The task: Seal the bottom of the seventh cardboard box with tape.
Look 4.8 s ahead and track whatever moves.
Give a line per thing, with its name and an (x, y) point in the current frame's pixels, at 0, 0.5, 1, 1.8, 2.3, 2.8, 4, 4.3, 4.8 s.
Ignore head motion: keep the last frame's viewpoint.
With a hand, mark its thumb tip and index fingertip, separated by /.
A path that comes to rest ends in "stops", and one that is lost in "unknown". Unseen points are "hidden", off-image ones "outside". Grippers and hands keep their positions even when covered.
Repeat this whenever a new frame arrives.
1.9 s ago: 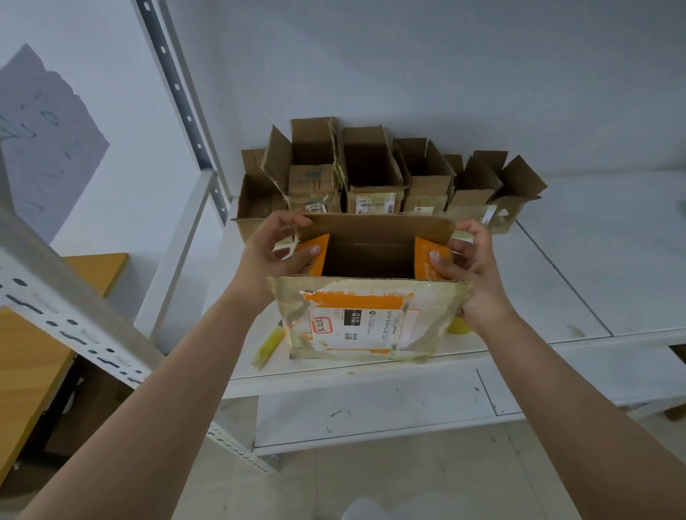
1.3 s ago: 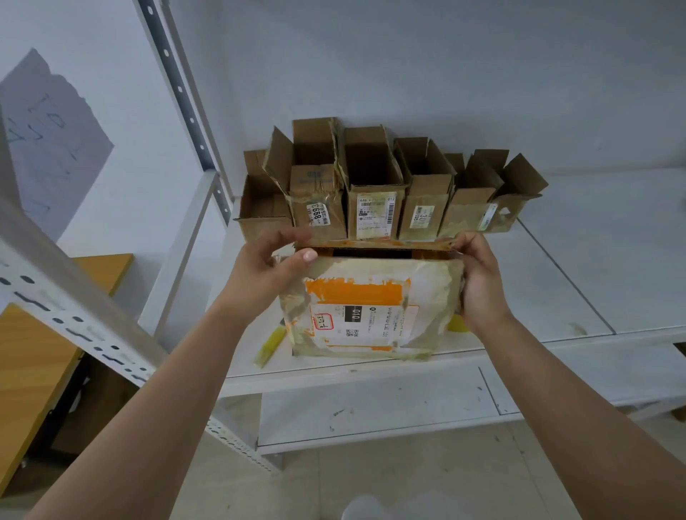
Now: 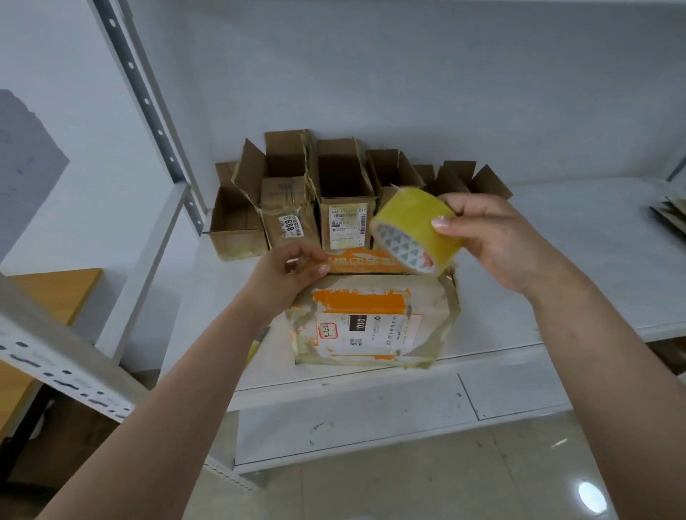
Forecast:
yellow tape roll: (416, 231) (362, 255) (344, 247) (370, 251) (348, 252) (339, 254) (344, 252) stops
left hand: (330, 265)/(329, 258) (310, 214)/(345, 228) (314, 201)/(335, 202) (276, 220)/(302, 214) (269, 253)/(281, 248) (286, 277)/(304, 276) (287, 251)/(289, 249) (332, 298)/(300, 234) (356, 322)/(350, 254)
right hand: (431, 223)/(416, 226) (357, 240)/(349, 227) (346, 229)/(342, 259) (358, 219)/(357, 240) (332, 213)/(339, 230) (320, 211)/(325, 228) (328, 207)/(330, 227) (333, 208)/(335, 236) (352, 218)/(353, 249)

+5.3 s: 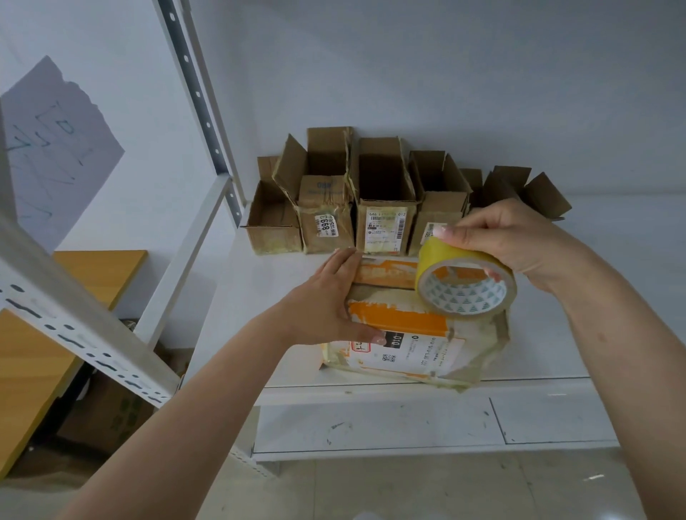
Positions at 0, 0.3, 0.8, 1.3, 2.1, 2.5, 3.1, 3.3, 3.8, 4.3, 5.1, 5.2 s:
cardboard box with orange tape: (413, 322) (416, 323) (424, 323) (427, 320) (434, 323) (416, 310) (387, 289) (381, 290) (382, 283) (390, 280) (399, 279) (396, 280)
yellow tape roll: (465, 279) (471, 282) (465, 274) (596, 299) (544, 347) (528, 334) (485, 319) (480, 321) (479, 329) (497, 359) (506, 361) (500, 360)
yellow utility knife: hidden hidden hidden hidden hidden (288, 354) (279, 344) (284, 351) (477, 234) (476, 244) (493, 280) (480, 259)
left hand: (384, 336)/(360, 247) (388, 341)/(362, 246) (440, 349)/(419, 249) (437, 344)/(414, 247) (448, 343)/(422, 243) (454, 316)/(475, 268) (288, 338)/(258, 339) (269, 347)/(260, 346) (467, 233)/(464, 266) (464, 242)/(460, 272) (479, 273)/(464, 293) (458, 254)/(454, 270)
right hand: (437, 232)/(432, 254) (436, 237)/(435, 255) (476, 243)/(476, 282) (520, 245)/(547, 265) (518, 295)/(516, 322) (503, 275)/(514, 307) (466, 264)/(477, 294) (462, 267)/(470, 296) (470, 277)/(473, 310) (467, 314)/(470, 312) (488, 307)/(499, 321) (484, 308)/(494, 322)

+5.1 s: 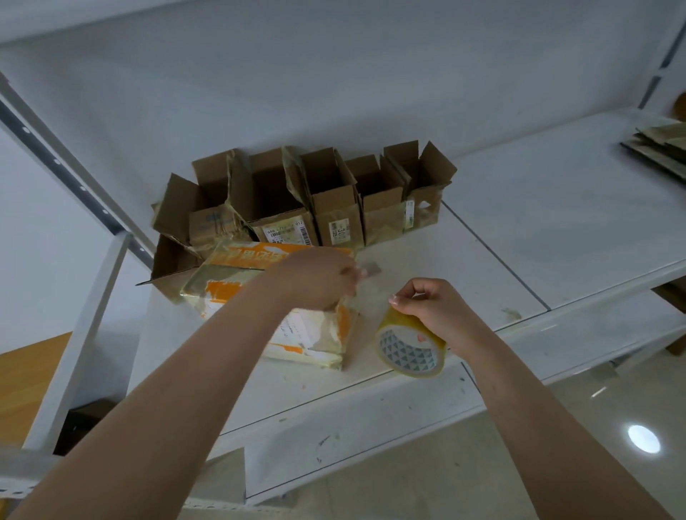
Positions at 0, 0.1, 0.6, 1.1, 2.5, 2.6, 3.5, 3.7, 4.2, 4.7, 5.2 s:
cardboard box with orange tape: (270, 300) (272, 301) (270, 302) (239, 321) stops
yellow tape roll: (411, 342) (405, 343) (408, 350) (361, 332) (284, 349) (275, 348) (356, 340) (355, 340) (332, 377) stops
yellow utility knife: (356, 274) (340, 258) (289, 301) (235, 346) (200, 289) (184, 287) (88, 372) (105, 373) (167, 380) (186, 402) (222, 280)
left hand: (359, 267)/(346, 292) (336, 254)/(334, 271) (337, 282)/(328, 256) (252, 369)/(270, 322) (265, 274)/(248, 308) (247, 266)/(241, 305) (131, 342)/(142, 379) (140, 344)/(149, 382) (187, 361)/(200, 406) (191, 383)/(223, 416) (244, 268)/(256, 305)
right hand: (384, 295)/(394, 305) (381, 297)/(391, 308) (394, 304)/(402, 313) (337, 282)/(344, 294) (249, 292)/(240, 289) (243, 297)/(236, 279) (303, 309)/(322, 299) (304, 313)/(321, 303) (293, 346)/(304, 341) (293, 345)/(305, 342) (288, 342)/(304, 345)

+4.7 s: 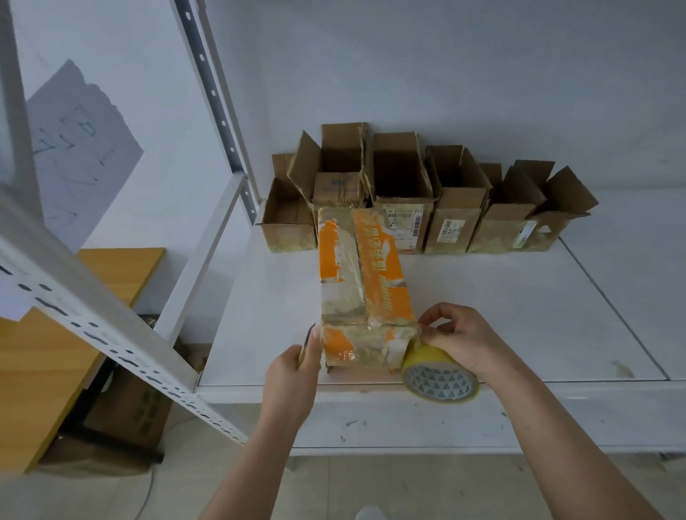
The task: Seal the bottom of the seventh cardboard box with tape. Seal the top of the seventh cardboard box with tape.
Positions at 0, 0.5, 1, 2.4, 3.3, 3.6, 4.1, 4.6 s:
cardboard box with orange tape: (364, 289) (364, 289) (364, 289) (364, 289) (364, 289) (364, 289) (364, 289) (350, 289)
yellow tape roll: (439, 373) (439, 373) (461, 376) (504, 347) (476, 282) (460, 272) (471, 331) (470, 332)
yellow utility knife: (305, 345) (416, 246) (420, 272) (432, 253) (413, 260) (384, 253) (280, 343) (277, 347)
left hand: (315, 330)/(317, 369) (415, 241)/(413, 279) (420, 264)/(412, 299) (472, 265)/(439, 277) (453, 271)/(449, 288) (423, 257)/(427, 270) (281, 347)/(270, 340) (361, 301)/(363, 263)
right hand: (405, 326)/(416, 327) (404, 322)/(415, 330) (419, 329)/(421, 326) (486, 291)/(495, 311) (462, 248)/(485, 221) (463, 244)/(496, 213) (445, 340)/(459, 311) (368, 293)/(366, 264)

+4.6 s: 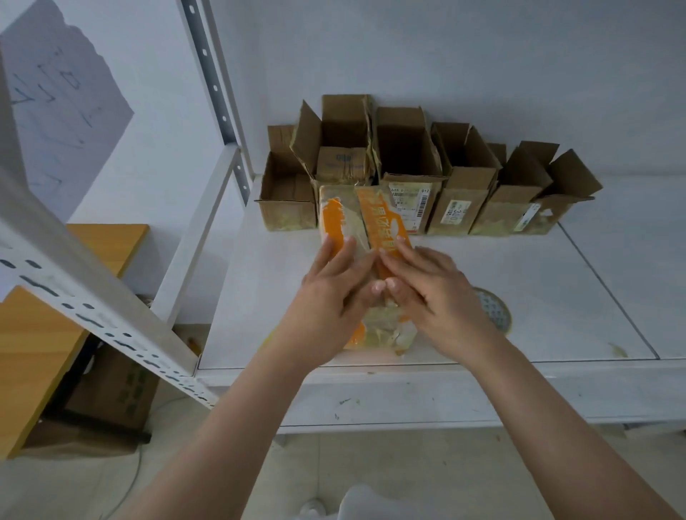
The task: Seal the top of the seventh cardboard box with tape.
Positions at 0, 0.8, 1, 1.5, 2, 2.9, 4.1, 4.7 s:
cardboard box with orange tape: (367, 270) (369, 274) (369, 273) (378, 270) (375, 272) (380, 272) (378, 234) (397, 233)
left hand: (382, 283)/(378, 243) (344, 270)/(352, 243) (338, 268)/(366, 260) (374, 292)/(368, 269) (376, 292)/(366, 269) (380, 290)/(366, 273) (441, 233)/(341, 155) (349, 271)/(442, 182)
right hand: (388, 274)/(381, 244) (378, 315)/(381, 249) (381, 316)/(385, 247) (396, 315)/(406, 247) (409, 314)/(446, 332) (427, 307)/(426, 309) (496, 214)/(427, 221) (475, 219)/(444, 211)

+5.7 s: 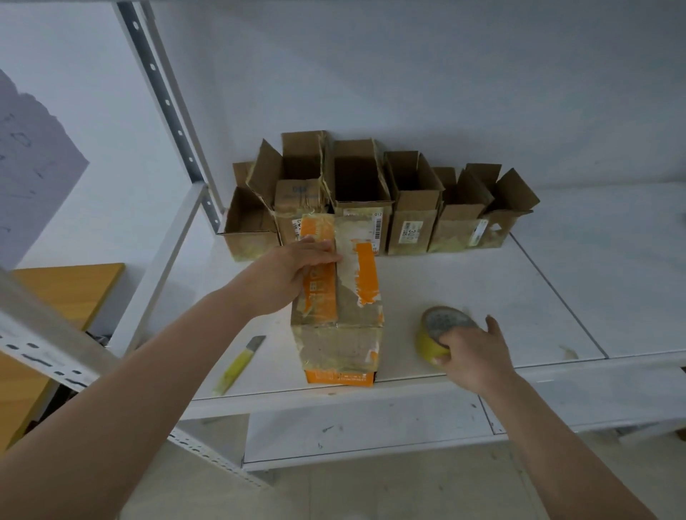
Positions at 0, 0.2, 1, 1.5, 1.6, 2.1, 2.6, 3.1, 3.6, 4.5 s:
yellow tape roll: (446, 335) (460, 291) (402, 278) (451, 340) (449, 339) (416, 356) (416, 357) (416, 358) (416, 357) (438, 369)
yellow utility knife: (240, 365) (240, 365) (240, 365) (240, 365) (240, 365) (240, 365) (240, 365) (243, 354) (295, 242) (386, 284)
left hand: (305, 263)/(341, 255) (323, 250)/(344, 243) (352, 216)/(337, 243) (254, 293)/(246, 322) (256, 292)/(247, 322) (282, 315)/(286, 345) (287, 317)/(297, 369) (243, 352)/(228, 349) (302, 250)/(308, 262) (386, 279)/(380, 310)
right hand: (434, 348)/(436, 341) (449, 300)/(468, 317) (394, 257)/(400, 278) (394, 294)/(429, 318) (395, 294)/(431, 317) (388, 316)/(400, 336) (383, 315)/(397, 336) (386, 315)/(396, 334) (395, 317)/(394, 330) (409, 331)/(411, 331)

